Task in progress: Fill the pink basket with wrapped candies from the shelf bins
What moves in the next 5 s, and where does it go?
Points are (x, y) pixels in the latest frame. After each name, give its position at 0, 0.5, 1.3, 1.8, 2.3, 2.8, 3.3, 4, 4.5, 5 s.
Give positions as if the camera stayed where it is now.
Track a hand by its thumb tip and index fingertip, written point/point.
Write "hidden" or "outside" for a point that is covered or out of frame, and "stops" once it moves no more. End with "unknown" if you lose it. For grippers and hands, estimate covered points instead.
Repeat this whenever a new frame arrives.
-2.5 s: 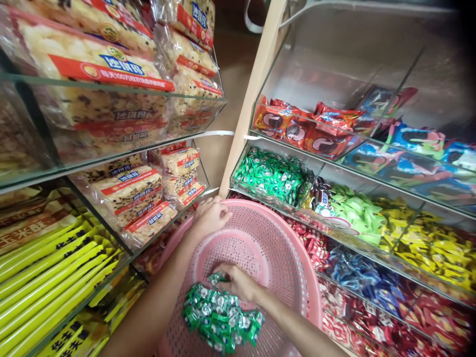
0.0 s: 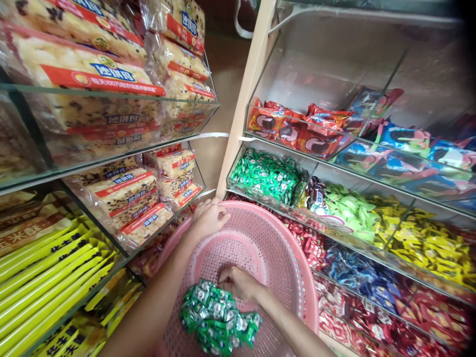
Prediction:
pink plastic basket: (232, 278) (232, 279) (234, 271) (234, 266) (234, 264) (232, 261) (231, 260) (232, 260) stops
right hand: (222, 286)/(217, 289) (222, 284)/(218, 291) (260, 179)/(257, 170) (259, 176)/(259, 171) (257, 187)/(248, 180) (254, 187)/(247, 180) (258, 176)/(260, 171) (254, 183)/(256, 180) stops

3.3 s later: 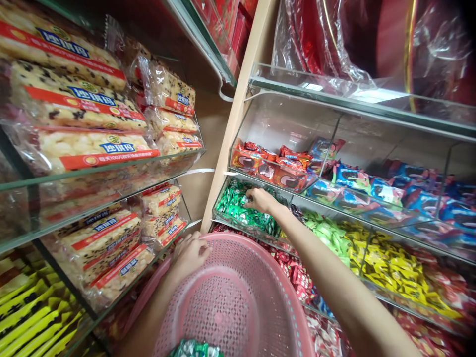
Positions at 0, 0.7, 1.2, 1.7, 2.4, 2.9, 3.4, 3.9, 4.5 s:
right hand: (244, 207)/(246, 202) (240, 214)/(242, 211) (241, 218)/(240, 211) (239, 217)/(239, 212) (245, 205)/(246, 195) (242, 211)/(238, 202) (240, 208)/(237, 198) (240, 211)/(236, 203) (240, 213)/(235, 202)

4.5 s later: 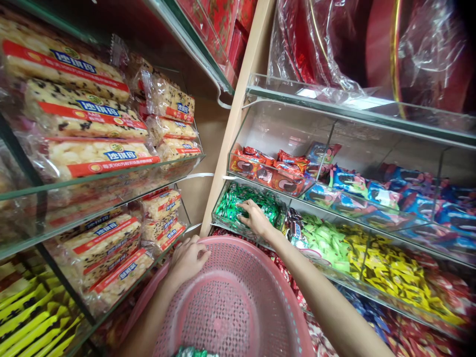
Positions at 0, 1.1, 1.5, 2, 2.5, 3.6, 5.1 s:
pink plastic basket: (219, 307) (219, 309) (219, 310) (223, 330) (222, 330) (223, 322) (221, 309)
green wrapped candy: hidden hidden (241, 209) (228, 297) outside hidden hidden
right hand: (239, 217)/(235, 206) (240, 217)/(238, 211) (240, 211)/(237, 205) (234, 308)/(227, 299) outside (241, 272)/(236, 266) (225, 210)/(236, 200)

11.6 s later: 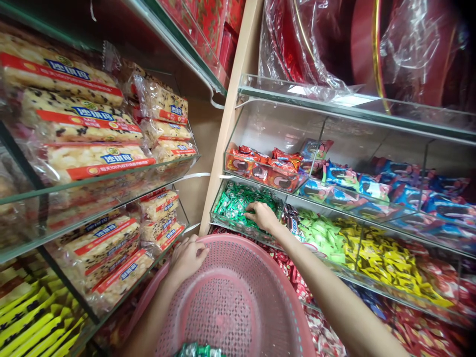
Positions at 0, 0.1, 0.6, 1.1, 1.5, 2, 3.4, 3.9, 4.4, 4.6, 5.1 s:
pink plastic basket: (220, 305) (221, 306) (222, 307) (221, 329) (220, 334) (218, 346) (224, 331) (228, 330) (232, 317) stops
green wrapped candy: hidden hidden (251, 211) (218, 284) (202, 347) hidden hidden hidden hidden hidden hidden
left hand: (207, 249)/(204, 255) (207, 248)/(204, 255) (207, 248)/(205, 255) (210, 249)/(206, 254) (214, 250)/(208, 253) (214, 256)/(209, 258) (224, 263)/(217, 272) (224, 261)/(217, 269) (228, 256)/(221, 263) stops
right hand: (245, 215)/(245, 214) (246, 214)/(245, 215) (252, 210)/(248, 210) (226, 282)/(223, 282) (207, 351)/(204, 352) outside unknown

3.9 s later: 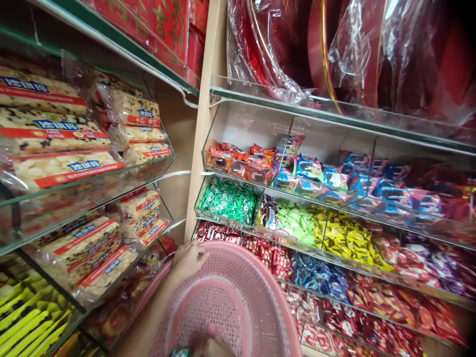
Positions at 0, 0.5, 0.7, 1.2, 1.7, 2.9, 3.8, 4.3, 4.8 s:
pink plastic basket: (212, 312) (216, 301) (215, 302) (216, 302) (213, 299) (211, 299) (211, 319) (212, 318) (215, 306)
green wrapped candy: hidden hidden hidden hidden hidden (224, 211) (214, 315) outside hidden
left hand: (208, 253)/(202, 261) (212, 248)/(206, 256) (211, 247)/(205, 255) (210, 248)/(204, 255) (208, 244)/(203, 251) stops

